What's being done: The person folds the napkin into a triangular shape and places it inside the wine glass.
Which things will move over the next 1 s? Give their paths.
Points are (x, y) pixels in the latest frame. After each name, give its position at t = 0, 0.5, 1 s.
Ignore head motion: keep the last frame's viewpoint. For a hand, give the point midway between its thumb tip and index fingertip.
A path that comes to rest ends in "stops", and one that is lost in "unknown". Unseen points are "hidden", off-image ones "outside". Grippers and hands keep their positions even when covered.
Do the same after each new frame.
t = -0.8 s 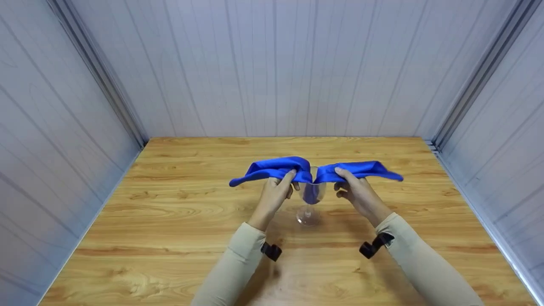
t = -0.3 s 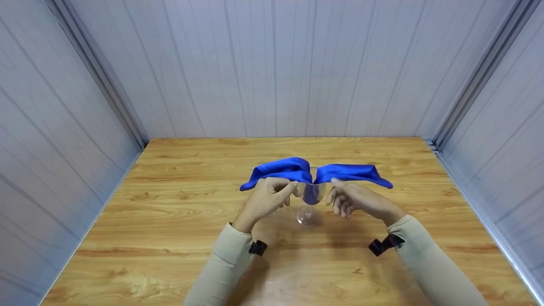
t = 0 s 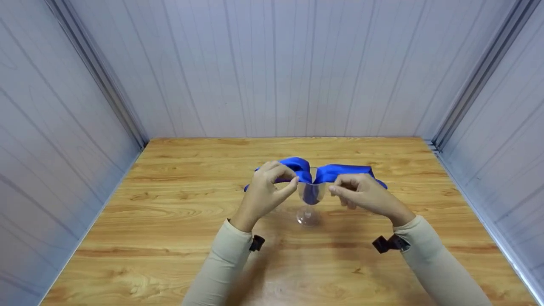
right hand: (330, 192) (325, 179) (323, 179)

